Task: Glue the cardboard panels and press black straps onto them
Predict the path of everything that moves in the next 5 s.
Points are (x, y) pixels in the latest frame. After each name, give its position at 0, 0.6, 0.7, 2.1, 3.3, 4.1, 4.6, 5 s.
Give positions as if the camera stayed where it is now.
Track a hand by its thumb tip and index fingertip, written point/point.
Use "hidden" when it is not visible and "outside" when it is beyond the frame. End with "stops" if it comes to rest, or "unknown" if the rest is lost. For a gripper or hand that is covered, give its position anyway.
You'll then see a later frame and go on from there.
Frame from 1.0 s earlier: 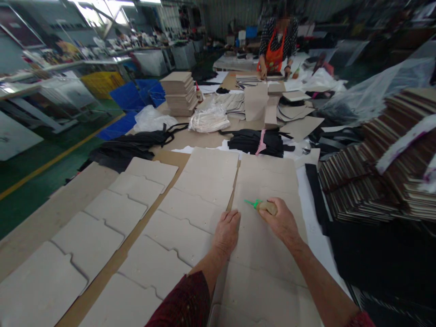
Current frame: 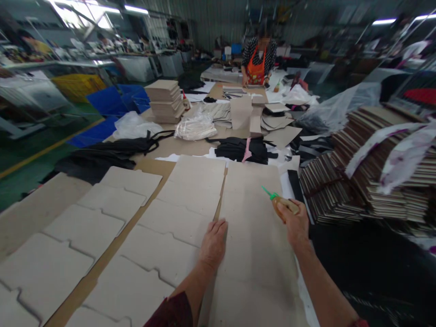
glue bottle with green nozzle: (281, 204) (287, 203) (288, 202) (249, 191) (254, 189) (258, 192) (286, 181) (283, 180)
left hand: (218, 236)/(229, 223) (216, 238)/(228, 223) (216, 238)/(228, 223) (217, 237)/(229, 224) (226, 196)/(234, 190) (225, 195)/(231, 194) stops
right hand: (279, 203)/(289, 201) (285, 204)/(291, 199) (284, 203)/(291, 198) (247, 194)/(251, 187) (251, 192)/(255, 186) (255, 190)/(262, 187) (282, 180)/(289, 178) (279, 180)/(285, 176)

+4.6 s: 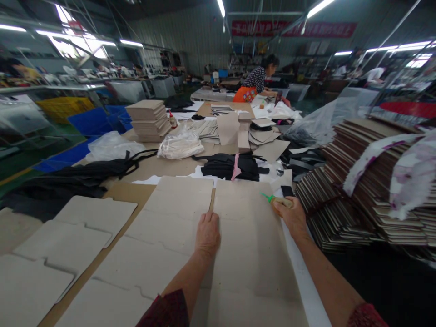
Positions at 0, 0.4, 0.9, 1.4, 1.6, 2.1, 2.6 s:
glue bottle with green nozzle: (281, 202) (277, 200) (277, 200) (241, 197) (239, 196) (242, 195) (255, 202)
right hand: (276, 201)/(284, 198) (273, 201)/(279, 196) (273, 201)/(279, 196) (240, 199)/(245, 192) (237, 198)/(241, 192) (240, 196)/(244, 190) (259, 199)/(257, 199)

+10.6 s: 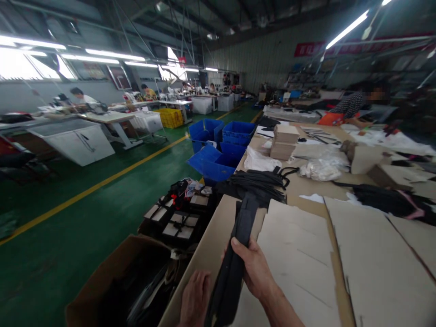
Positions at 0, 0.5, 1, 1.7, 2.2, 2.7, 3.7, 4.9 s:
bundle of black straps: (235, 257) outside outside outside outside outside outside outside
right hand: (234, 236)/(232, 239) outside unknown

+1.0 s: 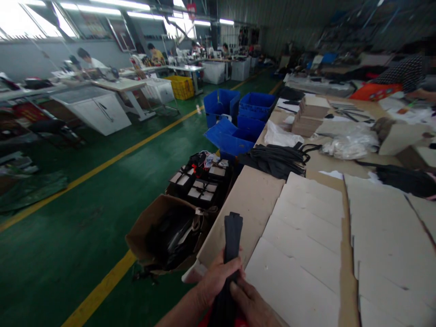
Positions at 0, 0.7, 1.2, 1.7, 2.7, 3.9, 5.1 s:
bundle of black straps: (228, 271) (253, 303) (249, 292) (254, 294) (244, 262) stops
left hand: (240, 257)/(241, 252) (271, 314)/(270, 300) (271, 300)/(268, 286) (279, 294)/(268, 294) (258, 265)/(256, 264) (259, 259)/(256, 251) (260, 259)/(256, 253)

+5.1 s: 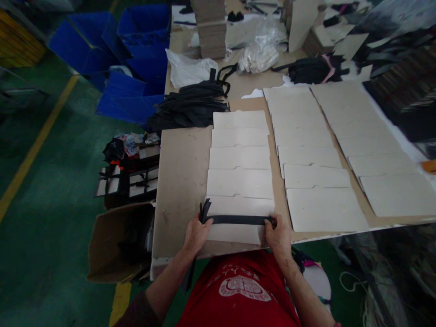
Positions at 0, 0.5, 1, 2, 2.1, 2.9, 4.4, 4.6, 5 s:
bundle of black straps: (199, 231) (198, 235) (201, 223) (203, 226) (203, 226) (200, 223) (211, 251) (213, 245) (193, 228)
black strap: (238, 220) (241, 223) (242, 220) (242, 219) (241, 219) (238, 223) (211, 234) stops
notched cardboard panel: (239, 220) (239, 220) (239, 220) (239, 220) (239, 220) (238, 225) (209, 240) stops
left hand: (210, 219)/(207, 214) (208, 229)/(207, 223) (208, 218)/(206, 213) (213, 218)/(210, 217) (213, 218)/(210, 216) (210, 224)/(200, 217) (232, 231)/(228, 239) (232, 226)/(230, 234) (210, 227)/(210, 227)
right hand: (268, 220)/(269, 216) (267, 220)/(270, 217) (267, 220)/(270, 218) (264, 220)/(265, 219) (262, 220)/(265, 219) (263, 223)/(273, 218) (228, 217)/(226, 208) (231, 218)/(231, 221) (263, 202)/(264, 198)

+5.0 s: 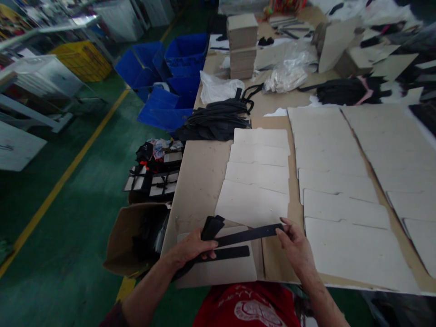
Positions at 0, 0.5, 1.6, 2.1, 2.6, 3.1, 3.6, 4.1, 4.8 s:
bundle of black straps: (202, 242) (210, 206) (216, 200) (215, 205) (215, 201) (213, 200) (222, 201) (218, 199) (214, 200)
black strap: (247, 235) (252, 207) (252, 205) (256, 206) stops
left hand: (219, 244)/(218, 243) (224, 202)/(222, 200) (226, 198)/(226, 194) (225, 202)/(227, 198) (226, 198)/(225, 195) (226, 198)/(220, 190) (229, 200)/(227, 197) (229, 199)/(222, 193) (227, 194)/(222, 191)
right hand: (277, 228)/(278, 224) (280, 211)/(281, 213) (279, 210)/(280, 209) (279, 210)/(281, 209) (279, 211)/(281, 209) (278, 211)/(280, 210) (274, 210)/(278, 211) (274, 209)/(280, 207) (280, 210)/(285, 212)

